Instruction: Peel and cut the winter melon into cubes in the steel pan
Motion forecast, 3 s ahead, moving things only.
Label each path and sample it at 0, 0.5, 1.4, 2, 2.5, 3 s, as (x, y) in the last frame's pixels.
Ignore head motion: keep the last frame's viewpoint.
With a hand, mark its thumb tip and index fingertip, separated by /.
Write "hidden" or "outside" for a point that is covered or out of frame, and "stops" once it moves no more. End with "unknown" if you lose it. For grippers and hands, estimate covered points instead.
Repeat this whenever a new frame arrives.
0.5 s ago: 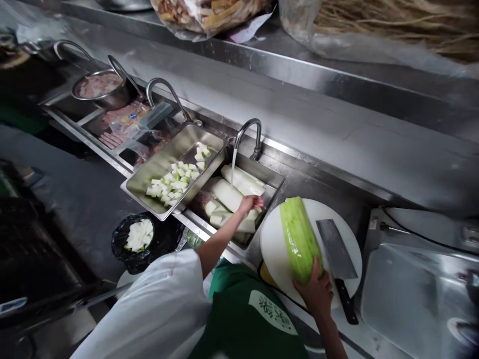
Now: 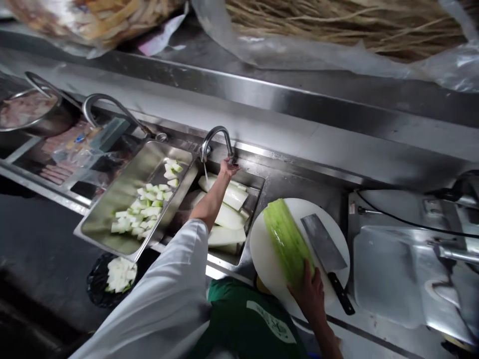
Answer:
peeled green winter melon piece: (288, 242) (288, 245) (275, 238) (287, 245) (289, 262) (285, 253)
black-handled cleaver: (327, 251) (327, 251) (327, 251) (348, 259) (339, 275) (343, 276)
round white cutting board: (299, 255) (299, 255) (306, 259) (310, 262) stops
right hand: (291, 281)/(306, 260) (290, 279)/(306, 262) (274, 279)/(283, 258) (357, 300)/(352, 295) (352, 319)/(342, 312) (356, 321)/(346, 311)

